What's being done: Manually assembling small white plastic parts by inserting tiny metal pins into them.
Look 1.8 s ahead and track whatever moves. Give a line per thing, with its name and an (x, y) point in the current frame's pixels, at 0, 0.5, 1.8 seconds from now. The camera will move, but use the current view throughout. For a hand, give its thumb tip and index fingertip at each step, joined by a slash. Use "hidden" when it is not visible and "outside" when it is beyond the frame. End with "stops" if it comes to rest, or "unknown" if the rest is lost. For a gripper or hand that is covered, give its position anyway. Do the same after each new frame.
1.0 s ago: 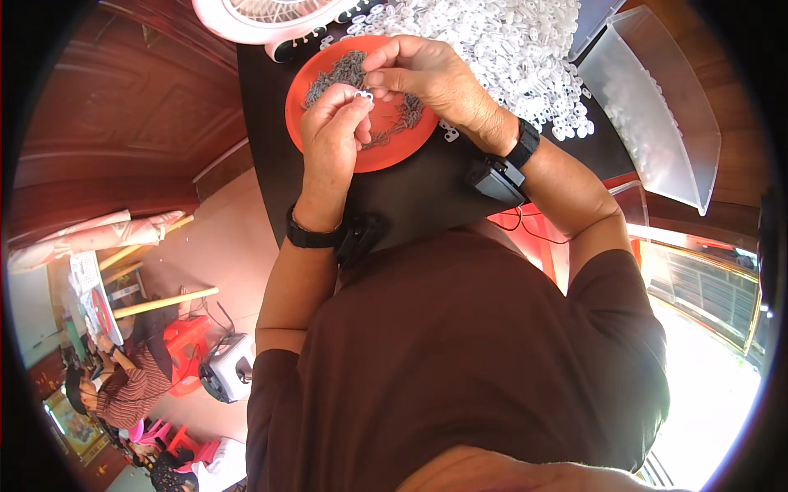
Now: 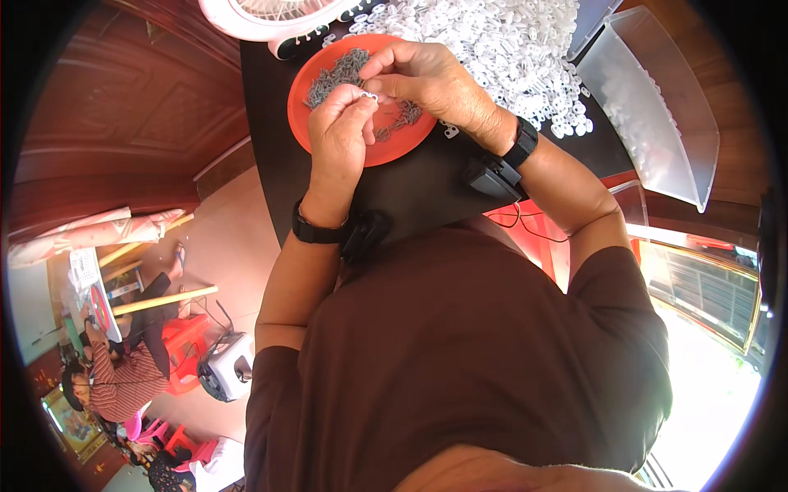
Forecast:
right hand: (374, 81)/(366, 74) (415, 18)/(404, 15) (481, 78)/(482, 72)

